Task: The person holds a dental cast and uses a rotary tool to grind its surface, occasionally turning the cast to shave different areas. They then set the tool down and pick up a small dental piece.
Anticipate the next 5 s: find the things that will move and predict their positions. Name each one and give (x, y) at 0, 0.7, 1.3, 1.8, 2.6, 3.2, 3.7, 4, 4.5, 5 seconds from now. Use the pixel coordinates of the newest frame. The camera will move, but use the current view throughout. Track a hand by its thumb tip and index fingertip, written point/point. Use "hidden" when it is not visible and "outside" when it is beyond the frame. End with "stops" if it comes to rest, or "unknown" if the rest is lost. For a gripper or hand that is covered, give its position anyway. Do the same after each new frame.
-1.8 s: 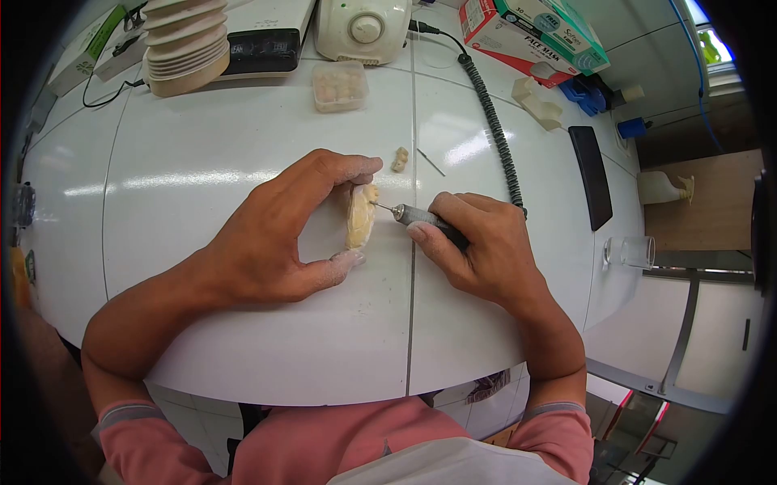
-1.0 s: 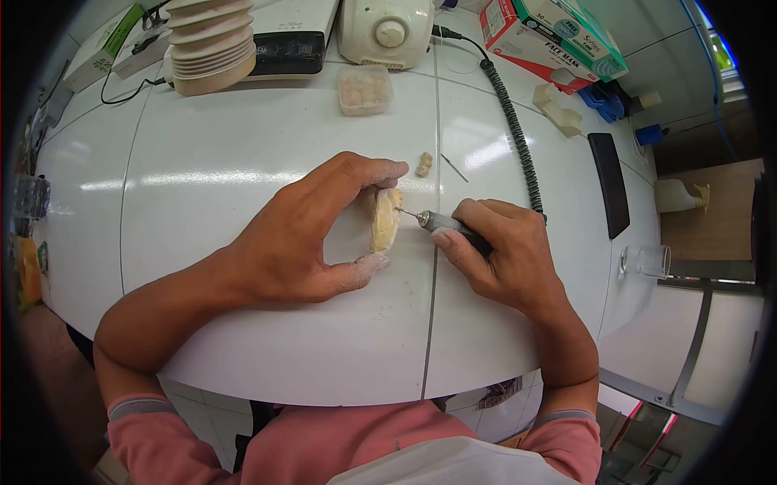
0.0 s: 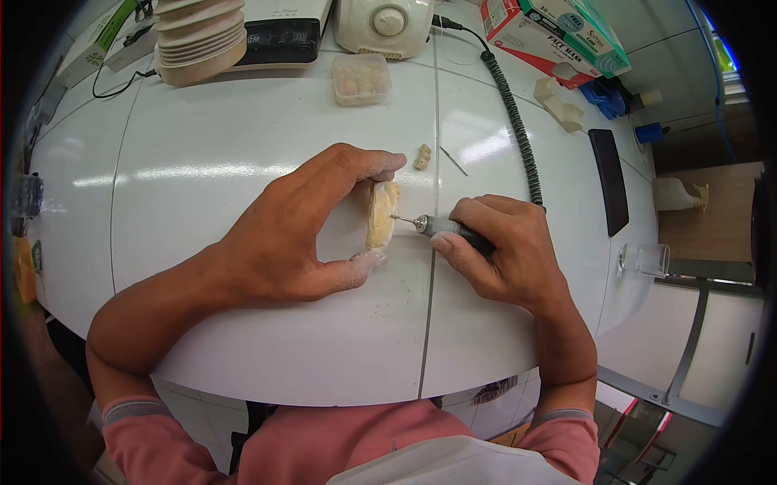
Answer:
left hand: (364, 259)/(395, 165) (362, 258)/(396, 166) (362, 258)/(396, 168) (361, 257)/(394, 168) (358, 257)/(393, 167) (351, 249)/(391, 161) stops

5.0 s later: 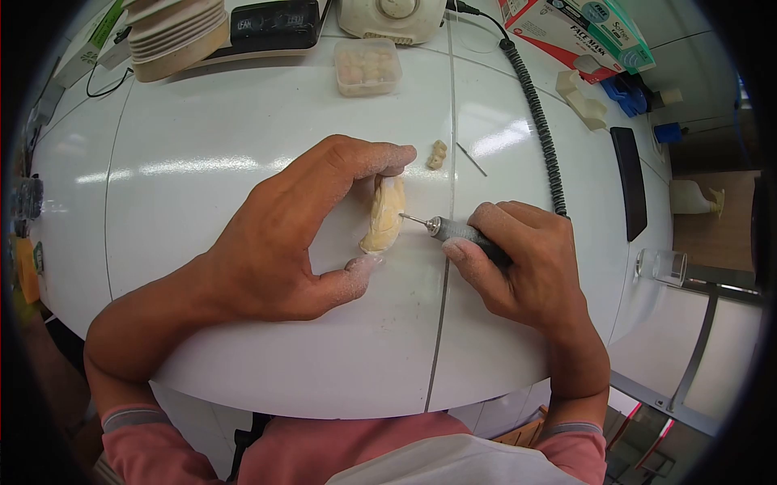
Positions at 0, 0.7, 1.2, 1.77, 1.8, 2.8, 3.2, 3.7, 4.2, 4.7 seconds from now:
yellow plaster dental cast: (385, 215) (387, 215) (388, 204) (363, 173) (362, 170) (369, 172) (410, 168) (412, 167) (417, 169) (415, 182)
gray corded rotary handpiece: (472, 239) (480, 229) (494, 209) (516, 186) (517, 186) (527, 180) (539, 178) (526, 176) (523, 177) (521, 182)
left hand: (355, 257)/(400, 160) (361, 261)/(400, 162) (368, 253)/(397, 154) (357, 213)/(380, 122) (357, 212)/(376, 122) (376, 214)/(383, 124) (413, 220)/(432, 128) (402, 215)/(429, 124) (389, 228)/(432, 143) (393, 250)/(433, 161)
right hand: (446, 247)/(479, 242) (450, 237)/(482, 236) (475, 206)/(505, 223) (500, 175)/(521, 207) (501, 175)/(522, 207) (518, 162)/(520, 204) (531, 131)/(524, 201) (520, 158)/(519, 201) (514, 167)/(519, 204) (510, 171)/(519, 206)

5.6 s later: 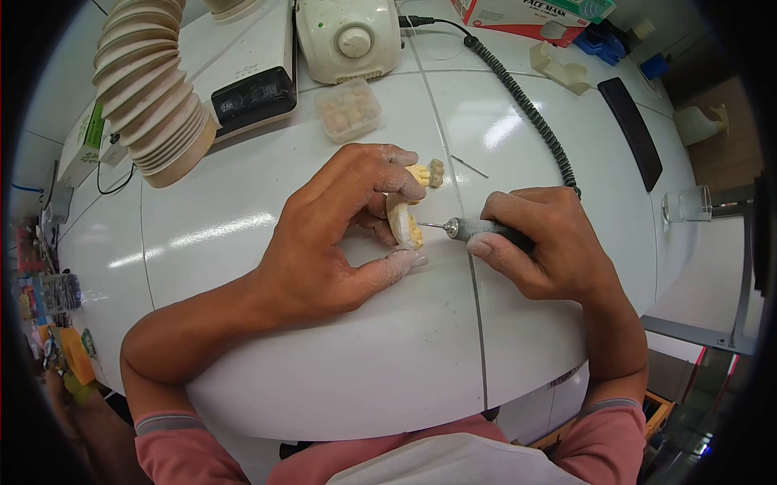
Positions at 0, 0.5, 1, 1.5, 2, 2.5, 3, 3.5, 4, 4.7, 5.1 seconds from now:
left hand: (409, 263)/(420, 187) (407, 264)/(408, 168) (403, 264)/(414, 170) (407, 266)/(417, 172) (410, 267)/(419, 173) stops

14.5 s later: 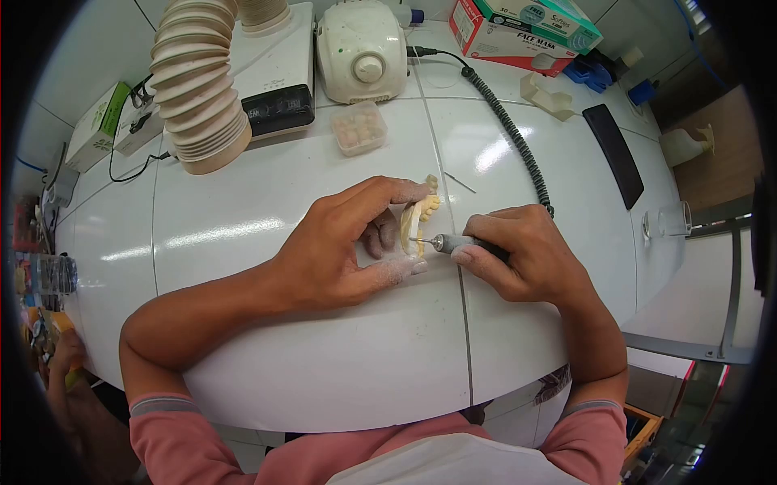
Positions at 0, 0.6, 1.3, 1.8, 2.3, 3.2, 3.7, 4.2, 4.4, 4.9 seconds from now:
yellow plaster dental cast: (414, 224) (414, 225) (414, 225) (414, 225) (415, 226) (405, 213) (394, 220) (397, 216) (393, 210) (393, 201)
gray corded rotary handpiece: (474, 247) (472, 247) (473, 242) (473, 245) (473, 246) (492, 216) (483, 219) stops
left hand: (408, 270)/(426, 193) (406, 270)/(426, 193) (408, 270)/(425, 196) (409, 271)/(426, 196) (408, 271)/(425, 195) (406, 260)/(414, 178) (408, 269)/(420, 177) (407, 253)/(417, 179) (405, 242)/(413, 174) (391, 214)/(414, 162)
right hand: (454, 256)/(489, 257) (455, 255)/(487, 256) (456, 249)/(486, 252) (456, 250)/(489, 255) (457, 252)/(487, 255) (473, 214)/(494, 230) (465, 219)/(491, 235) stops

